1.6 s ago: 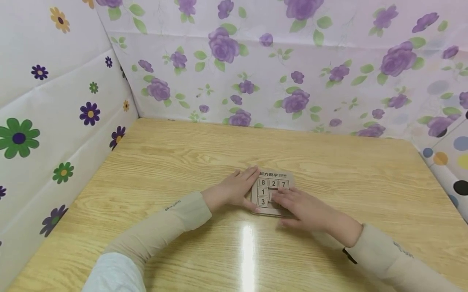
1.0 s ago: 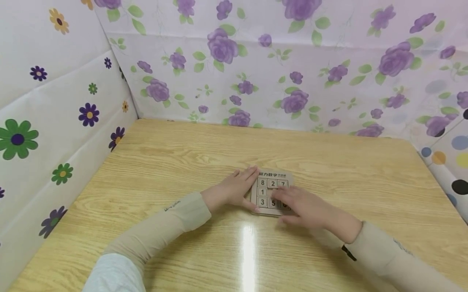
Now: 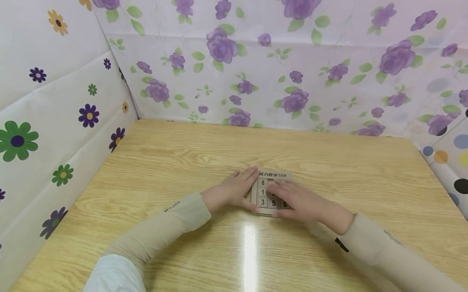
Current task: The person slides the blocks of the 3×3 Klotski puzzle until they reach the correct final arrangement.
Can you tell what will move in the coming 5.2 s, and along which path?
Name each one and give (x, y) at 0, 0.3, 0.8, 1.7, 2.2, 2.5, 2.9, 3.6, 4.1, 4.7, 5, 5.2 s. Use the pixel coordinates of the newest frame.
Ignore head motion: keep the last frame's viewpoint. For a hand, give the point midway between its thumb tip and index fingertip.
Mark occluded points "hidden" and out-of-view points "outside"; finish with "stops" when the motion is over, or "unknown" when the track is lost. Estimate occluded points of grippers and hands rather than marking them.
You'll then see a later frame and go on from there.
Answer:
wooden tile number 1: (263, 192) (263, 192) (263, 192) (263, 183) stops
wooden tile number 2: (273, 193) (273, 193) (273, 193) (273, 193) (273, 193) (273, 193) (274, 193) (263, 192) (263, 191) (265, 192) (273, 192) (273, 193)
wooden tile number 8: (263, 182) (263, 183) (273, 183) stops
right hand: (267, 198) (261, 194) (270, 196) (261, 197) (273, 198) (276, 202) (275, 202) (266, 202) (270, 196) (265, 206) (270, 202) (265, 195)

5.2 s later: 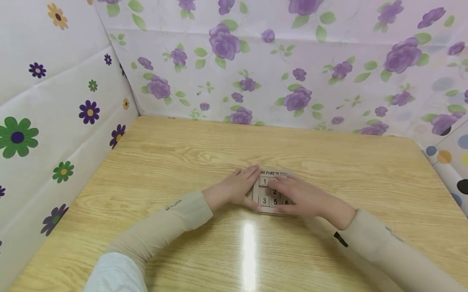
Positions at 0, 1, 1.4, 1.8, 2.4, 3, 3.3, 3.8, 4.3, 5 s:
wooden tile number 2: (275, 191) (275, 191) (275, 191) (275, 191) (275, 191) (275, 187) (275, 182) stops
wooden tile number 7: (286, 182) (286, 182) (286, 182) (286, 182) (286, 182) (286, 182) (286, 182) (286, 182) (285, 183) (286, 193)
wooden tile number 8: (275, 182) (275, 182) (275, 182) (275, 182) (265, 181) stops
right hand: (267, 194) (264, 198) (265, 203) (272, 195) (265, 194) (273, 200) (274, 196) (281, 203) (280, 196) (281, 200)

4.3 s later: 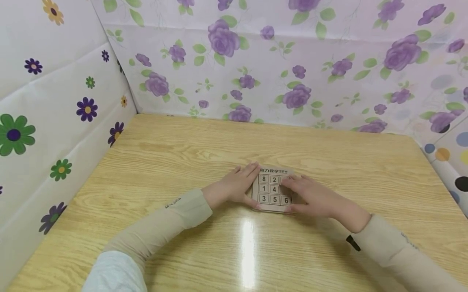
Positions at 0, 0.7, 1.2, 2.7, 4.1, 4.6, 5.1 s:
wooden tile number 2: (274, 179) (274, 179) (274, 180) hidden (285, 180) stops
wooden tile number 4: (274, 189) (274, 189) (274, 189) (274, 189) (273, 189) (264, 188) (264, 188)
wooden tile number 7: (284, 181) (285, 191) hidden hidden hidden hidden hidden
wooden tile number 8: (264, 179) (264, 179) (264, 179) (274, 180) stops
right hand: (279, 193) (280, 198) (271, 192) (270, 191) (273, 201) (269, 202) (273, 204)

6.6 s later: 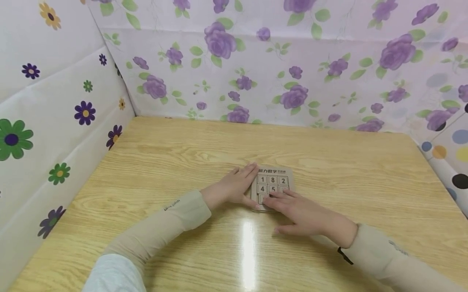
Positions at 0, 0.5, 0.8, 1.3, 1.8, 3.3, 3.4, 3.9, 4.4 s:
wooden tile number 5: (273, 189) (273, 189) (273, 189) (273, 189) (273, 189) (274, 190) (274, 189) (279, 190) (284, 191)
wooden tile number 7: (284, 189) (284, 189) (284, 189) (284, 189) (284, 199) stops
right hand: (265, 212) (265, 213) (276, 208) (275, 209) (283, 205) (276, 195) (276, 195) (276, 202) (272, 192)

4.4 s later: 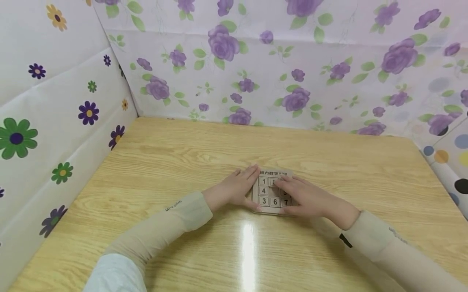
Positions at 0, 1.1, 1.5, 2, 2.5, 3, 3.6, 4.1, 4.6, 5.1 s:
wooden tile number 5: (285, 193) (285, 193) (284, 192) (284, 185) stops
wooden tile number 7: (286, 203) (286, 203) (286, 203) (286, 203) (286, 203) (286, 203) (286, 203) (286, 203) (286, 202) (285, 192)
wooden tile number 8: (274, 182) (274, 191) (274, 191) (274, 191) (274, 191) (284, 192) (285, 191) (283, 192) (274, 191) (274, 191)
right hand: (273, 194) (275, 194) (278, 198) (282, 199) (271, 204) (282, 205) (284, 209) (280, 205) (282, 211) (280, 206)

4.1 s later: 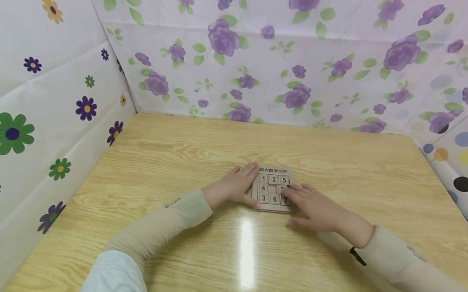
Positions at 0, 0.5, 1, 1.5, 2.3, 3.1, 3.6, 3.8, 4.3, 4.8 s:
wooden tile number 3: (263, 198) (263, 198) (263, 198) (263, 198) (267, 198) (271, 198) (274, 199) (274, 199) (274, 195) (274, 192)
wooden tile number 4: (263, 188) (263, 188) (263, 188) (263, 188) (263, 188) (262, 189) (263, 198) stops
wooden tile number 7: (286, 200) (285, 199) (284, 190) stops
wooden tile number 8: (282, 190) (274, 188) (274, 188) (274, 188) (274, 188) (274, 188) (273, 188) (272, 189) (263, 187) (263, 187)
right hand: (279, 203) (282, 209) (279, 203) (278, 211) (269, 210) (262, 201) (270, 203) (270, 202) (266, 205) (274, 206)

